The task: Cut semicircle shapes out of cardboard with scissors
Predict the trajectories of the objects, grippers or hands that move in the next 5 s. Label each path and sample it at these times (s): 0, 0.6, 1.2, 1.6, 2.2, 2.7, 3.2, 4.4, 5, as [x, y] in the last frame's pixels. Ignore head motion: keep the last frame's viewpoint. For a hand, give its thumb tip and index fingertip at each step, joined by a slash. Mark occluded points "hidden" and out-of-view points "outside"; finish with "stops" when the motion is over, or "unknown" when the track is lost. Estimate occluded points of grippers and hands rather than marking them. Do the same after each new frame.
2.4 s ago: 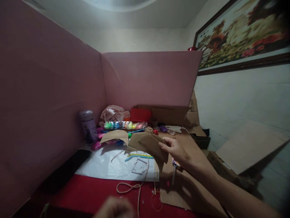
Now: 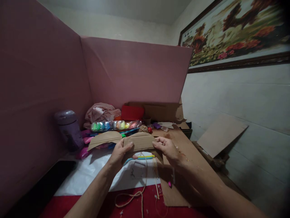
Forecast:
left hand: [135, 143]/[134, 140] [134, 143]/[134, 138] [135, 142]/[135, 143] [135, 145]/[136, 146] [135, 143]/[134, 139] [135, 142]/[136, 141] [135, 142]/[135, 141] [135, 143]/[134, 140] [138, 145]/[138, 142]
right hand: [152, 142]/[151, 143] [156, 140]/[150, 143] [149, 139]/[146, 144] [149, 142]/[148, 148] [154, 146]/[153, 144] [154, 144]/[154, 145] [154, 143]/[154, 146] [156, 142]/[157, 144] [153, 141]/[153, 145]

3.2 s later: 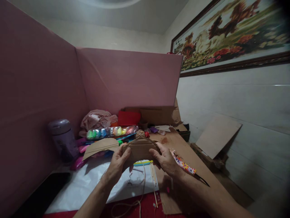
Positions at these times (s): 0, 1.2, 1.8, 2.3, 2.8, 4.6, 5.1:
stacked curved cardboard pieces: [141, 150] [141, 148] [140, 151] [140, 153] [140, 152] [119, 146] [117, 146]
gold-handled scissors: [149, 143] [149, 143] [149, 143] [149, 143] [149, 143] [145, 148] [149, 145]
left hand: [131, 149]/[131, 148] [131, 149]/[130, 146] [134, 151]/[134, 148] [134, 152]/[135, 152] [133, 151]/[134, 152] [116, 143]/[115, 139] [114, 143]/[114, 139]
right hand: [150, 148]/[151, 151] [151, 147]/[153, 149] [149, 146]/[149, 151] [146, 149]/[149, 155] [147, 147]/[149, 154] [146, 149]/[146, 145] [158, 148]/[150, 142]

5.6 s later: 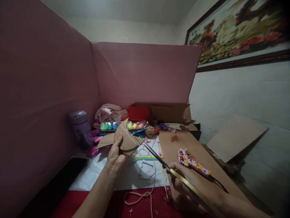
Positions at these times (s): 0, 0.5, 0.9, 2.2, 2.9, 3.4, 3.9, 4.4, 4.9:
stacked curved cardboard pieces: [127, 139] [127, 137] [143, 151] [150, 168] [156, 144] [157, 147] [157, 149] [155, 148] [154, 148]
gold-handled scissors: [171, 171] [172, 157] [175, 146] [170, 141] [181, 135] [179, 139] [179, 139] [177, 141] [172, 145]
left hand: [124, 135]/[124, 131] [124, 134]/[122, 129] [141, 142]/[142, 139] [155, 163]/[158, 158] [144, 143]/[150, 143] [147, 147]/[149, 147] [147, 148]/[147, 147] [145, 147]/[145, 147] [146, 146]/[148, 147]
right hand: [174, 172]/[175, 178] [166, 157]/[167, 165] [165, 151]/[168, 139] [167, 153]/[167, 142] [172, 141]/[176, 138] [171, 146]/[178, 142] [171, 146]/[177, 142] [168, 146]/[171, 143] [169, 152]/[172, 143]

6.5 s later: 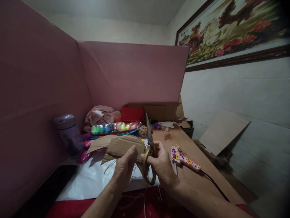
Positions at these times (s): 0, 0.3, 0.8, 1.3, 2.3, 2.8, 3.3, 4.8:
stacked curved cardboard pieces: [125, 148] [123, 148] [117, 146] [117, 147] [120, 147] [122, 147] [123, 147] [128, 150]
gold-handled scissors: [150, 147] [149, 148] [156, 170] [154, 171] [154, 173] [154, 172] [155, 172] hidden
left hand: [135, 147]/[136, 144] [132, 145]/[131, 142] [125, 142]/[123, 138] [126, 143]/[126, 140] [128, 144]/[129, 141] [131, 146]/[131, 144] [131, 147]/[132, 145] [135, 150]/[136, 150]
right hand: [142, 154]/[151, 146] [143, 154]/[148, 144] [153, 170]/[148, 174] [152, 182]/[149, 176] [154, 183]/[148, 182] [153, 181]/[150, 179] [155, 181]/[149, 179] unknown

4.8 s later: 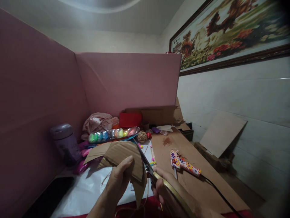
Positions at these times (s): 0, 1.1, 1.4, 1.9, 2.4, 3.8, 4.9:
stacked curved cardboard pieces: [126, 157] [131, 161] [132, 161] [131, 164] [135, 167] [139, 176] [139, 180]
gold-handled scissors: hidden [158, 175] [159, 177] [164, 177] [163, 176] [167, 179] [166, 179]
left hand: [133, 158]/[134, 157] [136, 163]/[138, 166] [136, 164]/[138, 171] [134, 168]/[136, 175] [138, 172]/[139, 177] [142, 185]/[144, 181] [141, 196]/[144, 185]

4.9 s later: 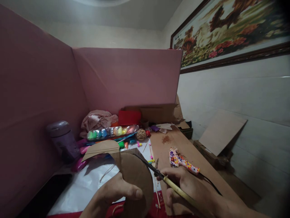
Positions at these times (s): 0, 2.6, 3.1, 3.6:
stacked curved cardboard pieces: [137, 179] [145, 192] [145, 195] hidden
left hand: [138, 195]/[141, 184] outside outside unknown
right hand: [160, 197]/[163, 191] [173, 195]/[169, 188] [166, 199]/[171, 188] [169, 197]/[170, 187]

